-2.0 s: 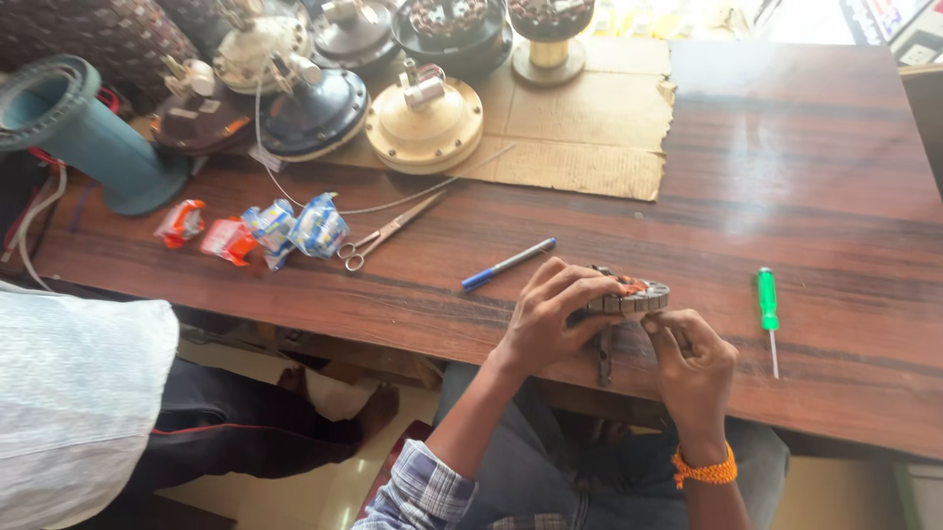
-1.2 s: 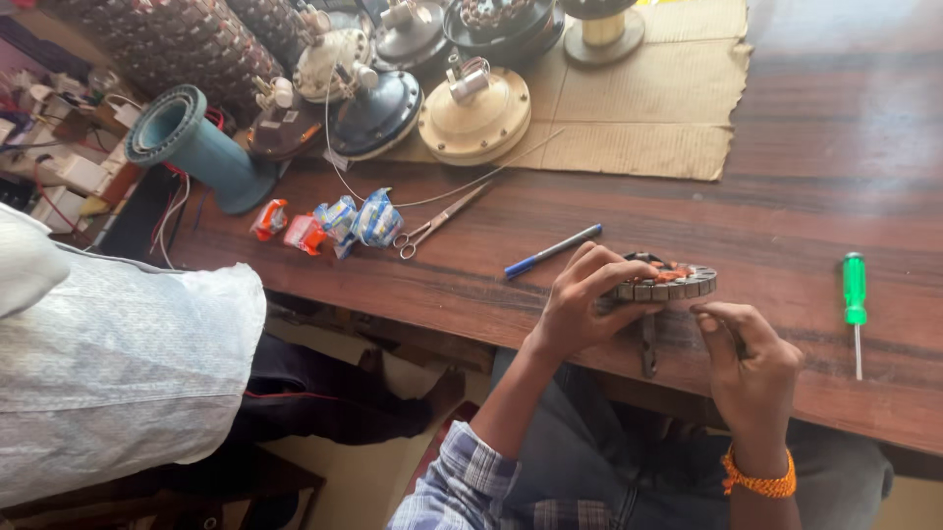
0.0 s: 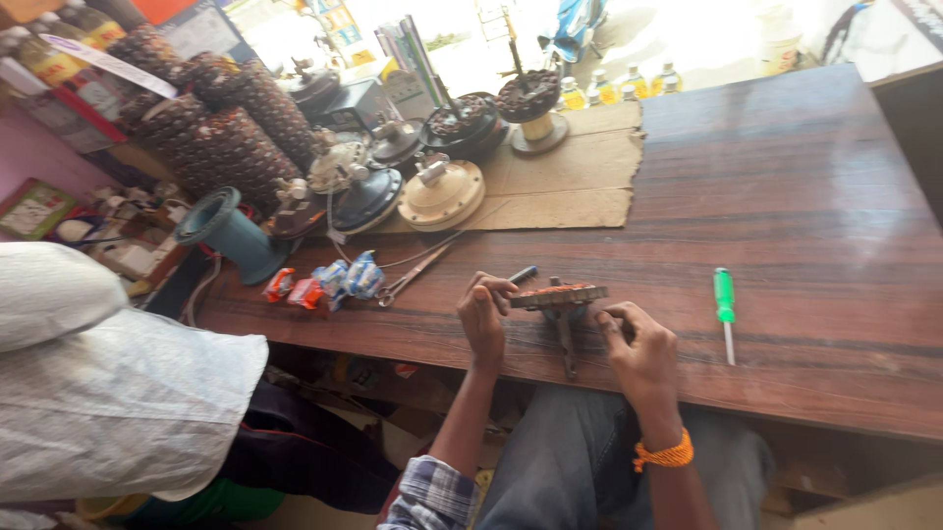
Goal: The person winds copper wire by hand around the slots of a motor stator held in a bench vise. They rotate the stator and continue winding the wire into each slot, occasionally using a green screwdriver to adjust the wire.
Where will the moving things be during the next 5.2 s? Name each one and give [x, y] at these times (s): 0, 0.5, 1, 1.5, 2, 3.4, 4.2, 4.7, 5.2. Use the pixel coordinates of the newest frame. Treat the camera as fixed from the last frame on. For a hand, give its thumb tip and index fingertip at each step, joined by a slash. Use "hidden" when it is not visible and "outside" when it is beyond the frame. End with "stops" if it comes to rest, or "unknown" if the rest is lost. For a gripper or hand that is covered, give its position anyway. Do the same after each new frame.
thin copper winding wire: [601, 311] [603, 306] [608, 309] [615, 318] [605, 331] [626, 329] [592, 349] [637, 332] [595, 327]
left hand: [474, 283]/[515, 288] [486, 275]/[522, 282] [530, 315]/[527, 273] [521, 332]/[509, 275] [516, 349]/[509, 292] [568, 328]/[566, 295] [565, 325]/[562, 293] [568, 323]/[563, 293] [573, 322]/[565, 288]
right hand: [603, 313]/[605, 313] [603, 309]/[604, 311] [610, 311]/[612, 313] [616, 320]/[620, 321] [604, 332]/[613, 330] [633, 330]/[628, 347] [591, 349]/[593, 345] [647, 329]/[643, 358] [600, 326]/[603, 327]

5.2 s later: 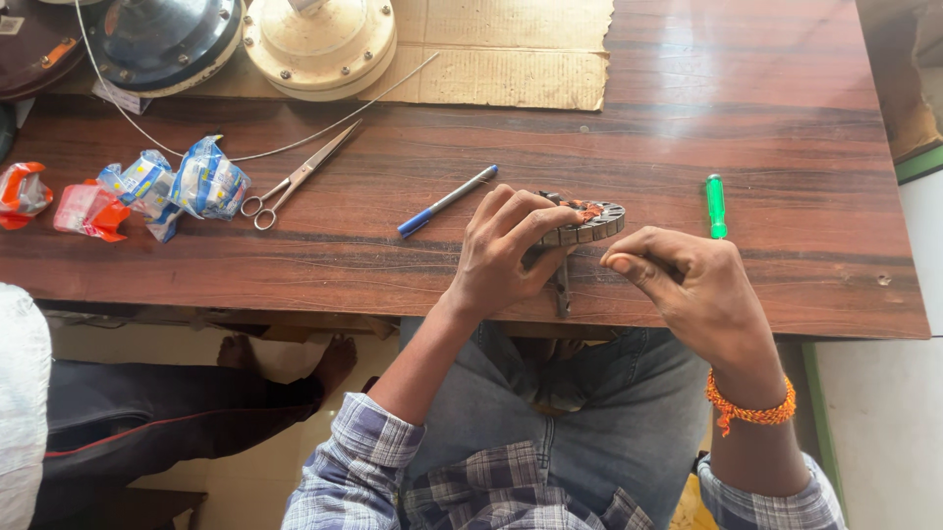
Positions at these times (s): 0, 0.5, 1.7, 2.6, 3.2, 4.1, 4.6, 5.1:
thin copper winding wire: [604, 259] [612, 215] [576, 173] [605, 201] [573, 231] [566, 266] [584, 257] [603, 235]
left hand: [566, 248]/[574, 212] [570, 246]/[581, 213] [582, 192]/[574, 174] [563, 203]/[576, 188] [561, 199]/[576, 189] [562, 201]/[578, 191] [576, 255]/[601, 211] [579, 249]/[580, 202]
right hand: [615, 260]/[611, 257] [621, 216]/[617, 210] [575, 172]/[583, 158] [608, 197]/[611, 190] [582, 233]/[586, 226] [579, 270]/[571, 269] [603, 268]/[593, 262] [607, 235]/[613, 231]

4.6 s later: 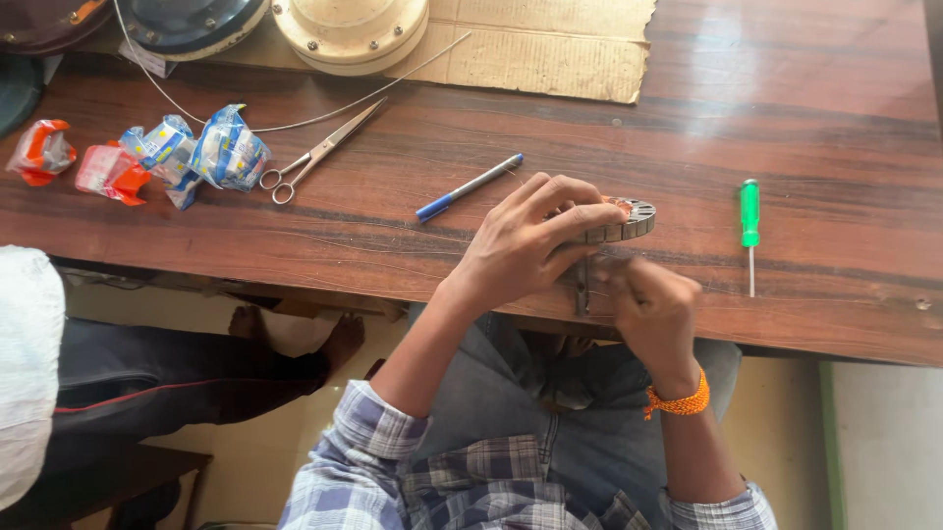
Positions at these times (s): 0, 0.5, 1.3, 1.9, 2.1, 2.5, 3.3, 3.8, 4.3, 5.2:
thin copper winding wire: [598, 259] [620, 238] [614, 245] [642, 239] [664, 229] [650, 215] [671, 235] [624, 157] [607, 147] [607, 231]
left hand: [591, 257]/[621, 214] [594, 250]/[601, 202] [594, 235]/[587, 190] [603, 243]/[599, 204] [603, 244]/[595, 213] [605, 242]/[595, 211] [609, 243]/[604, 206] [608, 243]/[603, 206] [632, 181]/[615, 125] [595, 205]/[617, 188]
right hand: [617, 271]/[607, 265] [624, 238]/[631, 234] [622, 252]/[623, 243] [656, 244]/[655, 243] [670, 229]/[673, 229] [659, 215]/[655, 209] [681, 233]/[689, 237] [626, 154]/[638, 155] [612, 146]/[622, 138] [609, 230]/[611, 215]

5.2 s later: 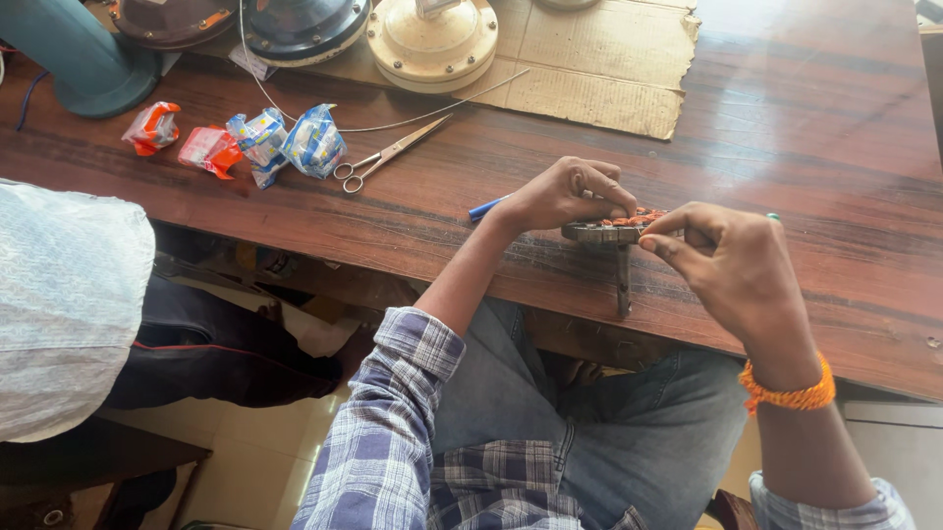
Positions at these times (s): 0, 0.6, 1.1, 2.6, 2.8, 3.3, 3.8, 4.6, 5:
round motor stator with shaft and copper coils: [619, 228] [638, 227] [641, 229] [624, 235] [624, 232] [629, 230] [630, 226] [633, 236] [635, 236]
thin copper winding wire: [641, 238] [635, 277] [695, 249] [647, 234] [656, 231] [640, 250] [644, 278] [660, 232] [664, 190]
left hand: [630, 219]/[650, 207] [635, 257]/[640, 211] [640, 263]/[645, 218] [632, 219]/[645, 209] [628, 222]/[646, 209] [629, 218]/[648, 207] [639, 237]/[646, 198] [637, 262]/[645, 221] [633, 260]/[645, 219]
right hand: [644, 238]/[646, 226] [642, 282]/[641, 274] [705, 248]/[712, 247] [656, 235]/[666, 227] [659, 225]/[670, 222] [648, 248]/[652, 245] [655, 281]/[647, 274] [667, 230]/[671, 226] [663, 185]/[673, 183]

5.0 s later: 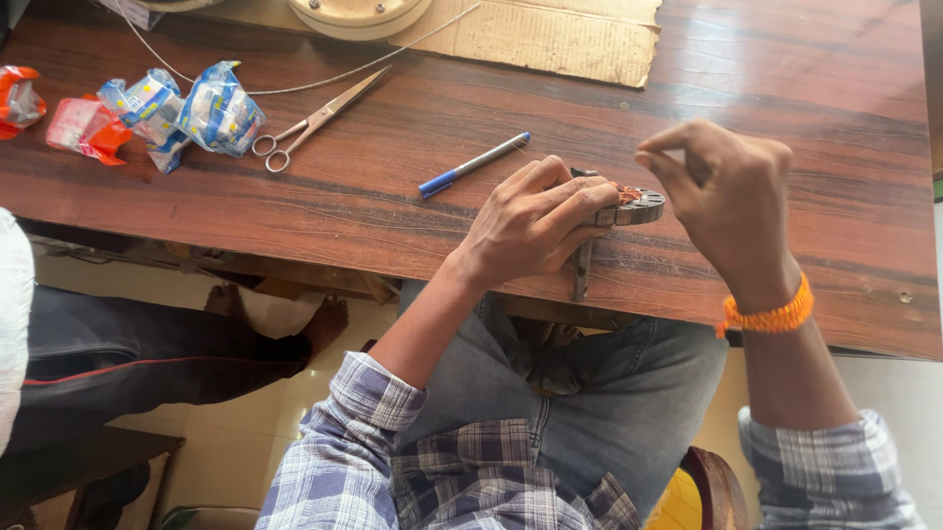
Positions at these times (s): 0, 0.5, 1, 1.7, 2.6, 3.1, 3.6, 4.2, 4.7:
round motor stator with shaft and copper coils: [607, 208] [605, 199] [586, 201] [620, 201] [604, 208] [605, 206] [608, 206] [603, 202] [601, 197]
thin copper winding wire: [638, 153] [617, 144] [598, 226] [659, 237] [643, 196] [657, 195] [638, 161] [651, 182] [610, 242]
left hand: [604, 233]/[618, 189] [631, 170]/[640, 151] [590, 190]/[614, 177] [622, 224]/[633, 176] [607, 228]/[620, 189] [606, 225]/[620, 189] [610, 227]/[621, 188] [616, 184]/[625, 170] [599, 192]/[617, 172]
right hand: [637, 147]/[648, 144] [626, 141]/[637, 135] [605, 222]/[612, 210] [669, 238]/[673, 242] [653, 190]/[665, 194] [664, 193]/[674, 193] [638, 158]/[654, 158] [653, 175]/[664, 174] [621, 241]/[615, 231]

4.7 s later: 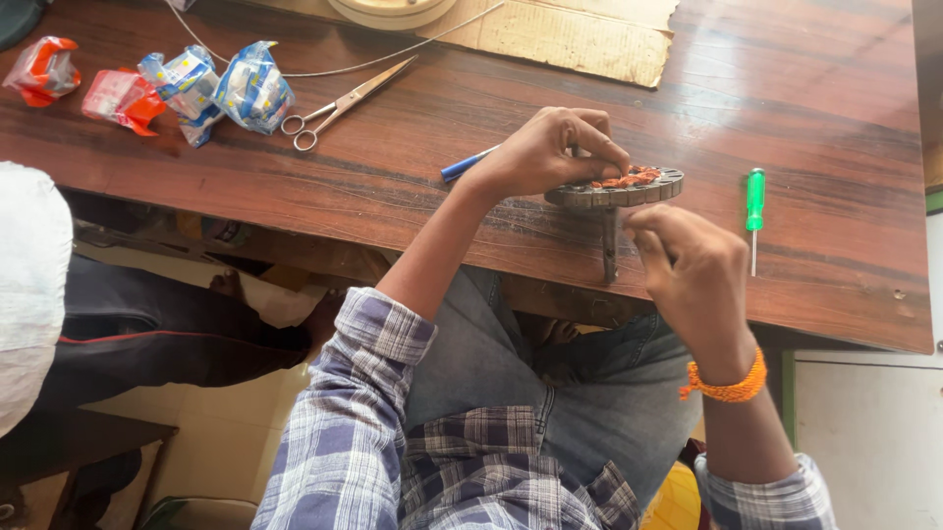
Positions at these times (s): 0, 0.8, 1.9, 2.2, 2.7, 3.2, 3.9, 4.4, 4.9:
thin copper winding wire: [626, 225] [679, 205] [666, 203] [669, 155] [619, 129] [612, 136] [629, 180] [615, 229] [643, 246]
left hand: [616, 180]/[633, 161] [626, 220]/[638, 179] [624, 225]/[632, 177] [626, 222]/[633, 175] [629, 219]/[641, 176] [610, 141]/[584, 84] [611, 180]/[625, 173] [613, 181]/[625, 176] [665, 223]/[675, 169]
right hand: [636, 225]/[631, 214] [688, 200]/[702, 206] [674, 200]/[688, 202] [674, 150]/[688, 163] [624, 124]/[631, 120] [620, 131]/[627, 129] [633, 177]/[641, 170] [621, 233]/[620, 225] [653, 245]/[651, 238]

